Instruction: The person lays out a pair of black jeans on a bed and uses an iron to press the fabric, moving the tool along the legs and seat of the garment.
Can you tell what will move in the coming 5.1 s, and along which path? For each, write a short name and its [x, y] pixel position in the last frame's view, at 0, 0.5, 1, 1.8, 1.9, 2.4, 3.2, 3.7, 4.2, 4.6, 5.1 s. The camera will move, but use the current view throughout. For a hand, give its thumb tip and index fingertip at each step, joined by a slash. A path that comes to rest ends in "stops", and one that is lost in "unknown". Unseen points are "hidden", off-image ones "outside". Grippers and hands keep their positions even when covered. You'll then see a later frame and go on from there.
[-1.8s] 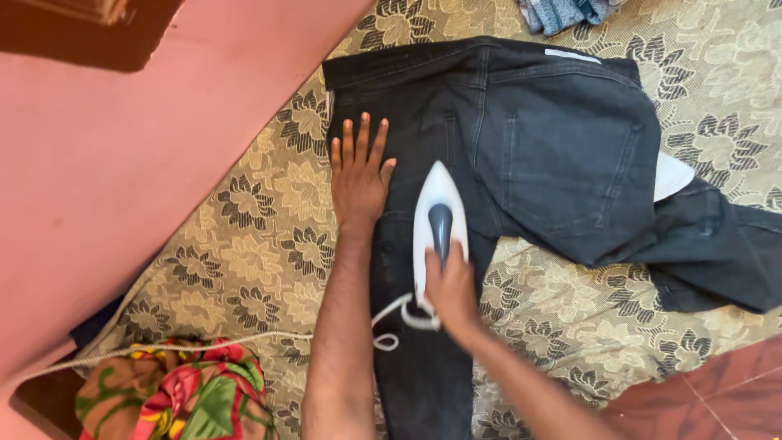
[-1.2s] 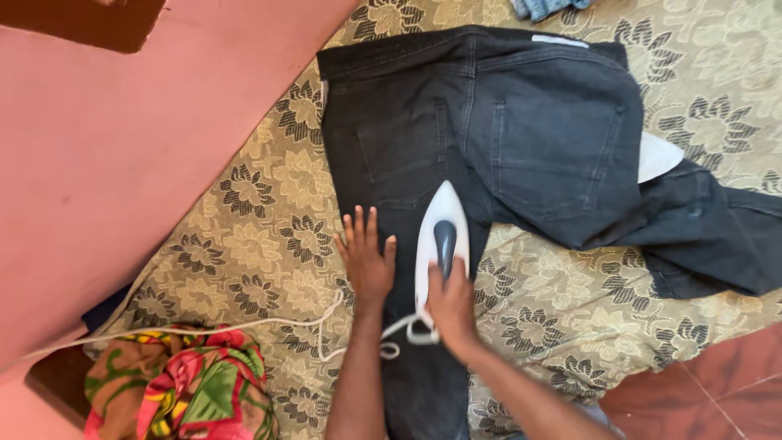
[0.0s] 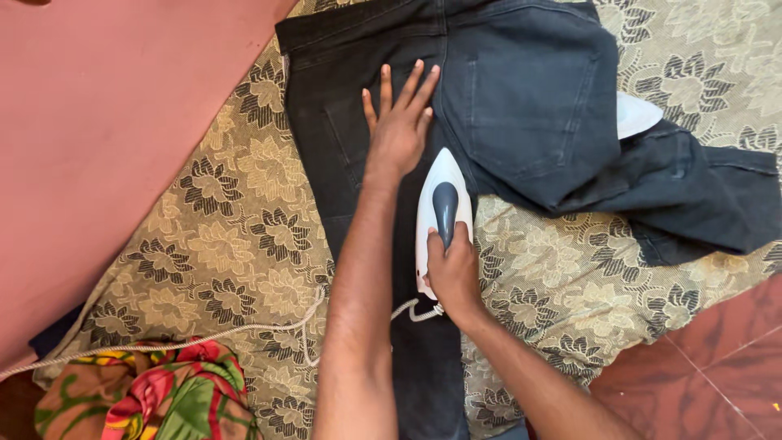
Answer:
white corded clothes iron: [445, 216] [416, 202] [346, 238] [349, 389] [351, 418] [358, 318] [323, 327] [231, 355] [167, 335] [167, 319] [196, 344]
black jeans: [457, 147] [457, 147] [457, 147] [357, 178] [354, 177] [345, 159] [346, 182] [372, 280] stops
left hand: [431, 111]/[435, 68] [371, 216]/[370, 196] [356, 247]/[338, 243] [342, 381]/[318, 344] [345, 414]/[319, 371] [349, 307]/[322, 281] [310, 335]/[297, 328] [224, 387]/[238, 364] [196, 344]/[182, 346] [206, 324]/[193, 328] [323, 334]/[315, 340]
right hand: [432, 233]/[441, 245] [402, 202]/[409, 217] [391, 200]/[388, 205] [382, 155]/[367, 151] [379, 151]/[365, 146] [366, 129]/[354, 125] [366, 158]/[351, 149] [362, 314]/[350, 312] [309, 357]/[301, 351] [320, 325]/[313, 317] [365, 312]/[355, 312]

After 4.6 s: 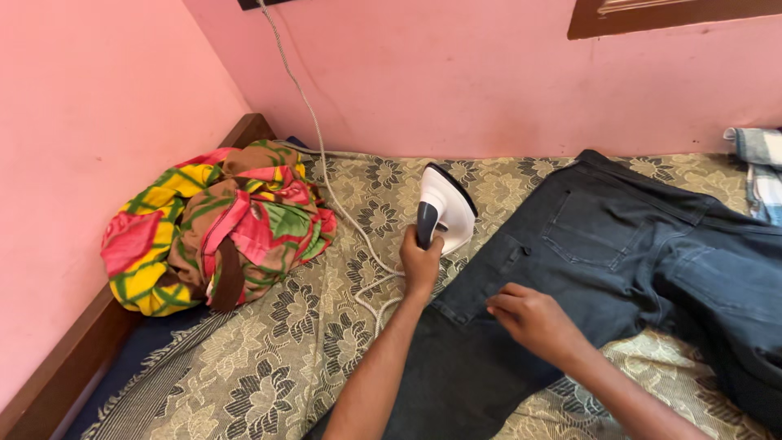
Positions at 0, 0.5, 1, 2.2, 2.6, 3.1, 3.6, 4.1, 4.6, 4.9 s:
white corded clothes iron: [445, 210] [472, 202] stops
black jeans: [618, 296] [618, 296] [618, 296] [597, 321] [573, 330] [546, 352] [535, 348] [516, 363] [526, 358] [547, 347]
left hand: [439, 238]/[431, 232] [490, 311]/[483, 306] [484, 350]/[479, 347] outside/[426, 428] [419, 424]/[421, 417] outside outside outside outside/[356, 434] outside/[356, 411]
right hand: [492, 309]/[491, 303] [541, 335]/[539, 323] [531, 426]/[519, 411] [493, 430]/[469, 414] outside outside outside outside outside outside

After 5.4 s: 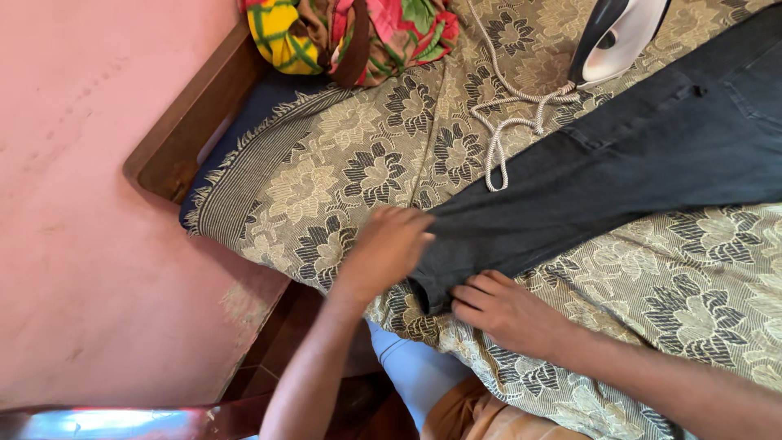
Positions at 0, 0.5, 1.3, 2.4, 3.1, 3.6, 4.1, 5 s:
black jeans: [745, 159] outside outside outside outside outside outside outside
left hand: [421, 237]/[433, 221] [481, 233]/[484, 206] [620, 142]/[625, 139] [739, 128]/[740, 102] [759, 67]/[762, 56] [746, 73]/[754, 70] outside [744, 137]/[741, 129]
right hand: [485, 321]/[458, 306] [531, 319]/[512, 299] [626, 241]/[620, 217] [746, 176]/[750, 153] outside outside outside [743, 204]/[740, 180]

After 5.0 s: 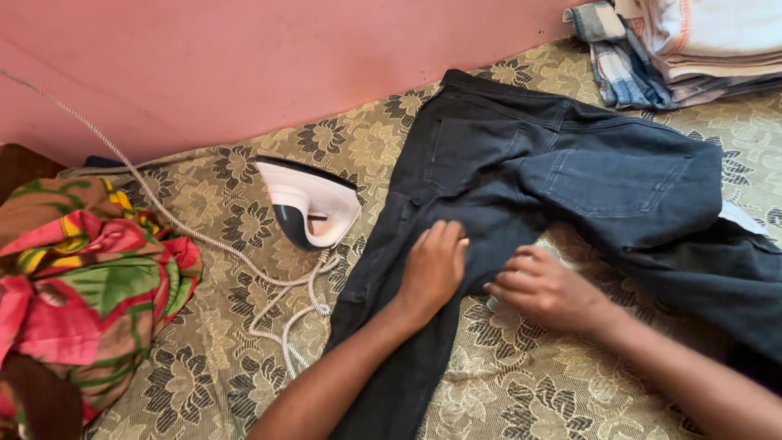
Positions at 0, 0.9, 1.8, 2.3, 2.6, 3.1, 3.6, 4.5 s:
white corded clothes iron: [309, 205] [309, 205] [309, 205] [309, 209] [276, 259] [397, 422] [486, 282] [488, 332]
black jeans: [508, 210] [512, 216] [512, 216] [512, 216] [512, 216] [512, 216] [512, 216] [539, 220]
left hand: [465, 243]/[459, 238] [458, 328]/[454, 271] [413, 341]/[407, 312] [314, 226]/[310, 227] [274, 279]/[258, 274] [404, 356]/[384, 359] [503, 228]/[480, 234] [496, 290]/[472, 289]
right hand: [504, 302]/[487, 286] [468, 260]/[469, 212] [452, 278]/[459, 226] outside/[379, 390] outside outside [507, 356]/[532, 363] [566, 240]/[575, 247]

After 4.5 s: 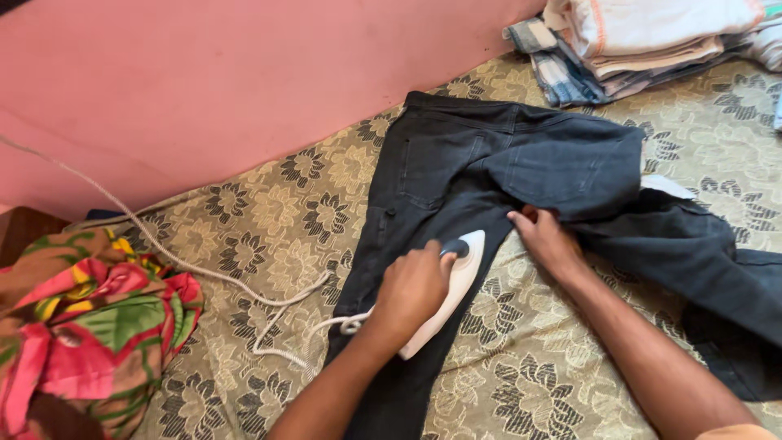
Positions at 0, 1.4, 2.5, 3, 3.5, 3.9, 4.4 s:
white corded clothes iron: [442, 290] [468, 247] [409, 369] outside outside outside outside
left hand: [450, 259]/[432, 263] [474, 201]/[459, 210] [409, 325]/[391, 333] outside outside outside outside
right hand: [512, 213]/[523, 219] [531, 194]/[531, 198] [465, 266]/[463, 234] [467, 260]/[458, 231] outside outside outside

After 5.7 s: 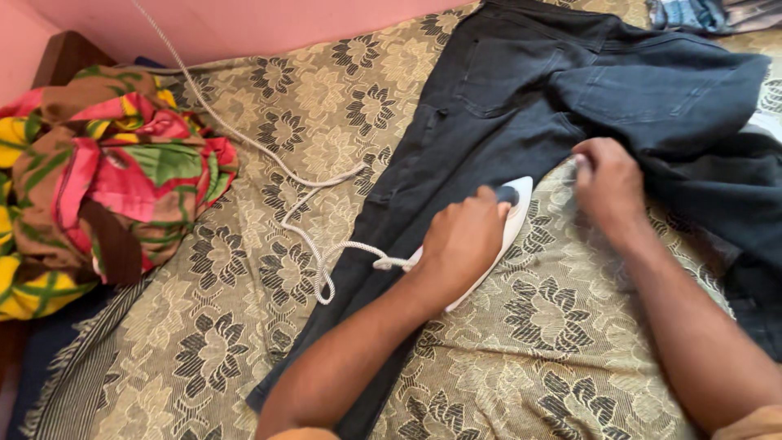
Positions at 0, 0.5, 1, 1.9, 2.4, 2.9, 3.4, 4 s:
white corded clothes iron: [489, 240] [494, 209] [402, 202] [375, 99] [346, 101] stops
black jeans: [547, 130] [547, 130] [547, 130] [547, 130] [547, 130] [528, 102] [518, 100] [503, 114]
left hand: [508, 207]/[483, 212] [517, 166]/[493, 173] [386, 194]/[386, 211] [372, 156]/[364, 134] [346, 170]/[322, 171] [550, 212]/[547, 199] [504, 139]/[521, 135] [473, 148]/[472, 139]
right hand: [578, 153]/[580, 153] [603, 143]/[591, 136] [565, 149]/[566, 145] [428, 292]/[417, 282] [552, 196]/[558, 187] [648, 119]/[663, 78] [629, 217]/[617, 163] [612, 112]/[612, 128]

